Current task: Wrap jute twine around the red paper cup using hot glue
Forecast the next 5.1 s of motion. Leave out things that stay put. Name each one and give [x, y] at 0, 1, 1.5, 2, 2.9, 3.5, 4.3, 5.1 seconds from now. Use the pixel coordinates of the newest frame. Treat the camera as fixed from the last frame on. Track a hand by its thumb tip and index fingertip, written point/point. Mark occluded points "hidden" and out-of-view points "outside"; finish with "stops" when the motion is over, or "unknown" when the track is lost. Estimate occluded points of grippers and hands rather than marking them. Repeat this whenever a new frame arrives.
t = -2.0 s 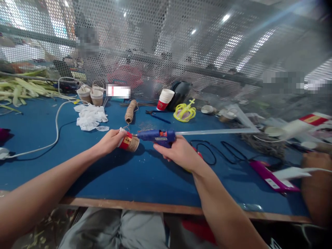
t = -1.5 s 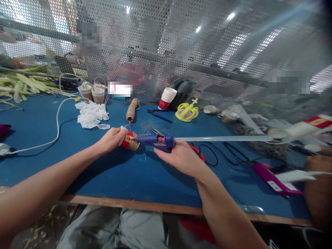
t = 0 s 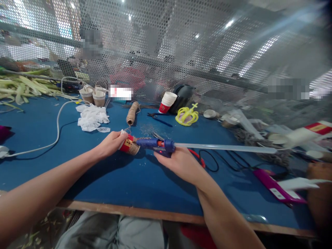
left hand: [130, 133]/[132, 142] [130, 136]/[130, 145] [130, 137]/[129, 146] [129, 137]/[129, 146] [130, 136]/[129, 145] [130, 136]/[129, 145] [129, 135]/[131, 143] [130, 137]/[125, 147]
right hand: [156, 153]/[160, 159] [158, 149]/[167, 159] [158, 149]/[166, 159] [158, 152]/[168, 162] [159, 150]/[167, 162] [159, 151]/[165, 162] [157, 157]/[157, 160] [158, 149]/[165, 157]

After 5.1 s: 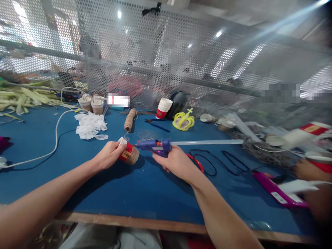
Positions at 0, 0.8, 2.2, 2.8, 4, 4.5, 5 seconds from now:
red paper cup partly wrapped in twine: [129, 153] [129, 153] [128, 153] [129, 152] [133, 155] [135, 160] [135, 162]
blue hot glue gun: [156, 147] [156, 148] [155, 147] [166, 127] [165, 137] stops
jute twine strand: [127, 137] [127, 137] [127, 137] [127, 137] [142, 143] [143, 145] [143, 146]
left hand: [127, 144]/[123, 154] [127, 144]/[127, 153] [127, 144]/[124, 154] [127, 142]/[124, 153] [133, 146]/[135, 152] [135, 151]/[134, 158] [136, 152]/[133, 161]
right hand: [154, 155]/[161, 163] [155, 157]/[164, 167] [153, 155]/[158, 162] [164, 129]/[167, 136] [146, 132]/[145, 136] [144, 134]/[144, 140] [143, 135]/[145, 142]

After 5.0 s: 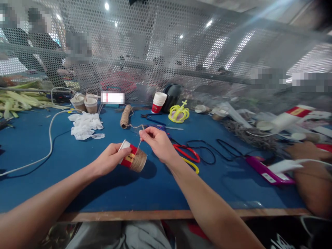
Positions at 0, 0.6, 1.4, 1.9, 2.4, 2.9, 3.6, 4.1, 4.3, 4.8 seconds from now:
red paper cup partly wrapped in twine: [133, 158] [132, 156] [134, 158] [134, 158] [132, 156] [125, 142] stops
jute twine strand: [140, 141] [141, 141] [140, 141] [137, 135] [136, 133] [125, 130] stops
left hand: [133, 148]/[131, 157] [131, 148]/[130, 157] [132, 151]/[133, 159] [132, 153]/[131, 163] [130, 148]/[133, 154] [123, 135]/[127, 135] [125, 138]/[129, 136] [121, 136]/[127, 135] [123, 133]/[129, 135] [124, 137]/[128, 138]
right hand: [139, 131]/[141, 137] [141, 130]/[144, 138] [138, 134]/[140, 141] [133, 139]/[139, 145] [134, 136]/[138, 145] [130, 145]/[133, 130] [132, 144]/[134, 132] [132, 146]/[132, 133] [132, 142]/[135, 129] [132, 144]/[132, 133]

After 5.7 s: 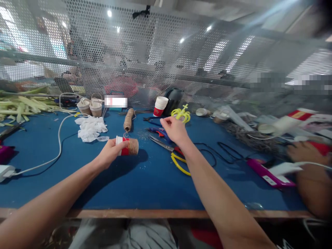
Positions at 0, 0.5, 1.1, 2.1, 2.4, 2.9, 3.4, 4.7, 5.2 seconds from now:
blue hot glue gun: [159, 131] [162, 128] [159, 124] [153, 136] [154, 138] [153, 140] [153, 139] [154, 140] [153, 141]
right hand: [161, 121]/[161, 124] [163, 137]/[163, 134] [154, 140]/[152, 144] [153, 149]/[154, 149] [153, 150]/[155, 152] stops

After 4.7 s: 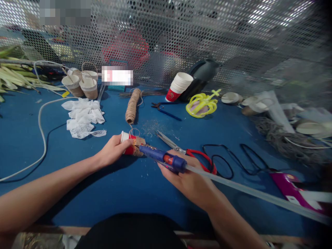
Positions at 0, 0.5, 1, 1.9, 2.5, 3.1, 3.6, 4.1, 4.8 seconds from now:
blue hot glue gun: [165, 159] [163, 161] [163, 162] [166, 158] [167, 155] [168, 156] [170, 157] [170, 157] [184, 126]
left hand: [135, 139]/[139, 143] [135, 139]/[139, 143] [134, 139]/[135, 145] [136, 142]/[141, 144] [134, 147]/[135, 151] [134, 147]/[136, 150] [134, 147]/[136, 151] [134, 146]/[137, 151] [135, 140]/[134, 147]
right hand: [161, 164]/[163, 166] [162, 164]/[163, 167] [163, 165]/[165, 169] [163, 163]/[166, 165] [164, 160]/[166, 161] [164, 161]/[166, 162] [165, 162]/[167, 164] [165, 163]/[166, 165] [177, 135]/[178, 139]

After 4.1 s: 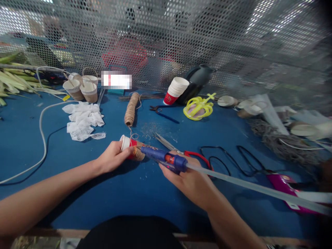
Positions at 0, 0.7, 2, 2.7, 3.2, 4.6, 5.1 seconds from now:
red paper cup partly wrapped in twine: [132, 149] [133, 144] [136, 149] [136, 153] [138, 154] [135, 157] [138, 157]
blue hot glue gun: [167, 158] [180, 129] [172, 123] stops
jute twine strand: [131, 133] [131, 133] [135, 131] [147, 137] stops
left hand: [133, 148]/[135, 153] [133, 142]/[133, 149] [138, 155]/[133, 161] [137, 142]/[138, 148] [139, 145]/[139, 154] [138, 145]/[135, 152] [138, 146]/[134, 156]
right hand: [163, 164]/[164, 166] [173, 137]/[175, 141] [136, 137]/[135, 137] [149, 128]/[149, 131] [147, 129]/[147, 132] [147, 129]/[148, 134] [145, 131]/[146, 135]

